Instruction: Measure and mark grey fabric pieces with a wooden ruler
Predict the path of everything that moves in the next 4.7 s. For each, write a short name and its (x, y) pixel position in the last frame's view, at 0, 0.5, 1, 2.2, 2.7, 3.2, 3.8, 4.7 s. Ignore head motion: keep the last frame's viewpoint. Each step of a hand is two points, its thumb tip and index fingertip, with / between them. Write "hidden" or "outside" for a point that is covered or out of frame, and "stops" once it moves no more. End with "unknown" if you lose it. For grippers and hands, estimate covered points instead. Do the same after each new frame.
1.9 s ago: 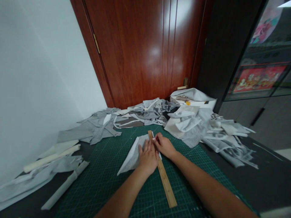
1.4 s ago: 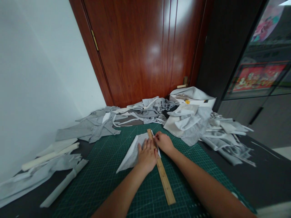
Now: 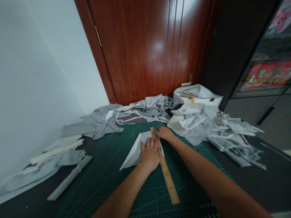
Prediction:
small tailor's chalk: (157, 130) hidden hidden hidden hidden (165, 155) (164, 136) (166, 136)
left hand: (159, 148)/(157, 139) (159, 147)/(157, 139) (159, 148)/(157, 140) (159, 149)/(157, 139) (160, 149)/(157, 139) (158, 148)/(157, 139) (158, 148)/(157, 139) (152, 147)/(153, 137)
right hand: (155, 131)/(158, 134) (157, 135)/(159, 136) (158, 139)/(160, 141) (165, 153)/(166, 156) (164, 153)/(166, 156) (166, 157)/(169, 159) (165, 136)/(167, 137) (161, 150)/(160, 144)

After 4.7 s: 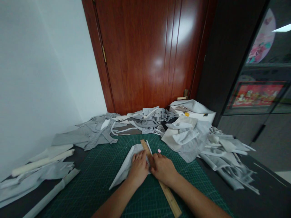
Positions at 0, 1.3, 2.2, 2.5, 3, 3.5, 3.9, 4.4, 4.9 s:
wooden ruler: (159, 178) (158, 172) stops
small folded light grey fabric piece: (132, 163) (152, 169) hidden hidden hidden hidden hidden hidden hidden
large grey fabric sheet: (76, 137) (76, 137) (76, 137) (76, 137) (76, 137) (76, 137) (76, 137) (79, 136) (95, 124)
left hand: (145, 162)/(147, 151) (151, 162)/(156, 160) (141, 154)/(144, 150) (135, 154)/(136, 149) (119, 147)/(121, 144) (96, 146)/(91, 144) (89, 144)/(86, 140) (90, 144)/(90, 143) (95, 121)/(94, 114)
right hand: (154, 167)/(154, 159) (152, 162)/(149, 161) (159, 155)/(156, 149) (158, 158)/(155, 152) (159, 158)/(155, 152) (159, 158)/(155, 152) (159, 158)/(155, 152) (159, 157)/(155, 152) (157, 155)/(154, 151)

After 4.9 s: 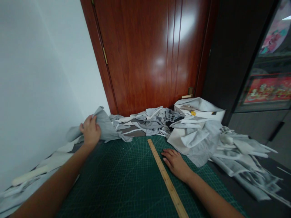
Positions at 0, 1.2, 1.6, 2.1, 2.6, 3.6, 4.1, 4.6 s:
wooden ruler: (166, 177) (179, 157) (179, 156) (180, 156) (179, 155) (178, 155) stops
large grey fabric sheet: (96, 128) (128, 158) (152, 176) (152, 174) (140, 184) (142, 191) (121, 179) (137, 173)
left hand: (97, 124)/(96, 117) (124, 155)/(124, 149) (145, 154)/(148, 150) (135, 158)/(137, 152) (117, 159)/(125, 179) (136, 166)/(141, 163) (116, 151)/(116, 151) (119, 157)/(117, 156)
right hand: (164, 159)/(160, 154) (175, 154)/(172, 148) (173, 154)/(171, 149) (174, 154)/(171, 148) (173, 154)/(170, 148) (175, 153)/(174, 151) (175, 154)/(176, 151) (176, 152)/(177, 151)

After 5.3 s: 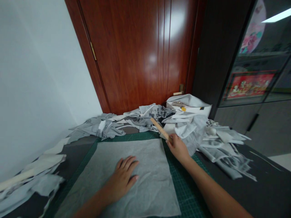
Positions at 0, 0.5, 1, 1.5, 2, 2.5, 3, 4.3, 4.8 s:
wooden ruler: (169, 139) (156, 150) (133, 165) (134, 164) (134, 164) (134, 163) (134, 162) (137, 157) (136, 156)
small tailor's chalk: hidden hidden hidden hidden hidden hidden (167, 137) (154, 150) (154, 151)
large grey fabric sheet: (127, 177) (137, 189) (135, 190) (139, 191) stops
left hand: (136, 176)/(140, 164) (156, 195)/(153, 173) (145, 179)/(148, 174) (138, 170)/(142, 162) (136, 168)/(141, 164) (135, 166)/(139, 161) (136, 166)/(139, 162) (138, 161)/(143, 158) (138, 158)/(142, 156)
right hand: (168, 141)/(170, 137) (157, 154)/(153, 149) (139, 161)/(136, 154) (174, 144)/(171, 145) (172, 145)/(171, 144) (170, 145)/(168, 145) (165, 138)/(167, 139) (154, 150)/(155, 151) (153, 150)/(154, 151)

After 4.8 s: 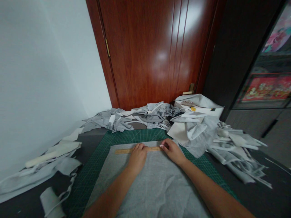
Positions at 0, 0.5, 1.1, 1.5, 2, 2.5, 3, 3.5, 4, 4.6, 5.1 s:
small tailor's chalk: (161, 146) (161, 147) (161, 147) (161, 147) (161, 147) (174, 135) (174, 134) (136, 143) (119, 149) (118, 150) (122, 148)
left hand: (146, 151)/(149, 150) (146, 151)/(149, 150) (149, 156)/(150, 150) (149, 156)/(150, 150) (149, 156)/(150, 149) (149, 156)/(150, 149) (149, 157)/(151, 150) (150, 160)/(146, 152) (148, 162)/(144, 150) stops
right hand: (161, 145)/(162, 146) (161, 147)/(161, 148) (161, 146)/(162, 147) (161, 146)/(162, 147) (161, 146)/(162, 148) (174, 134)/(175, 136) (174, 134)/(175, 136) (136, 144)/(136, 144) (120, 149)/(119, 149) (118, 151)/(118, 150) (122, 150)/(121, 149)

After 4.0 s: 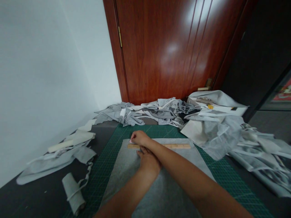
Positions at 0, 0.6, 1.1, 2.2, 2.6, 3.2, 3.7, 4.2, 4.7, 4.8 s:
wooden ruler: (159, 147) (159, 146) (159, 146) (157, 145) (157, 145) (158, 145) (156, 144) (149, 135) stops
small tailor's chalk: (131, 142) (129, 143) (133, 142) (185, 141) (192, 130) (186, 137) (192, 134) (192, 132) (186, 137) (186, 136)
large grey fabric sheet: (159, 178) (159, 178) (159, 178) (159, 178) (159, 178) (159, 178) (159, 172) (152, 157) stops
left hand: (160, 158)/(156, 145) (159, 157)/(157, 146) (160, 157)/(156, 146) (162, 158)/(156, 145) (162, 157)/(155, 145) (160, 154)/(157, 146) (149, 139)/(151, 138) (145, 129)/(146, 129) (154, 138)/(156, 135) (153, 138)/(156, 136)
right hand: (131, 142)/(131, 142) (129, 144)/(129, 143) (134, 143)/(133, 142) (187, 142)/(187, 143) (191, 132)/(191, 133) (186, 136)/(187, 138) (191, 133)/(191, 136) (193, 131)/(193, 134) (186, 135)/(186, 138) (186, 135)/(187, 138)

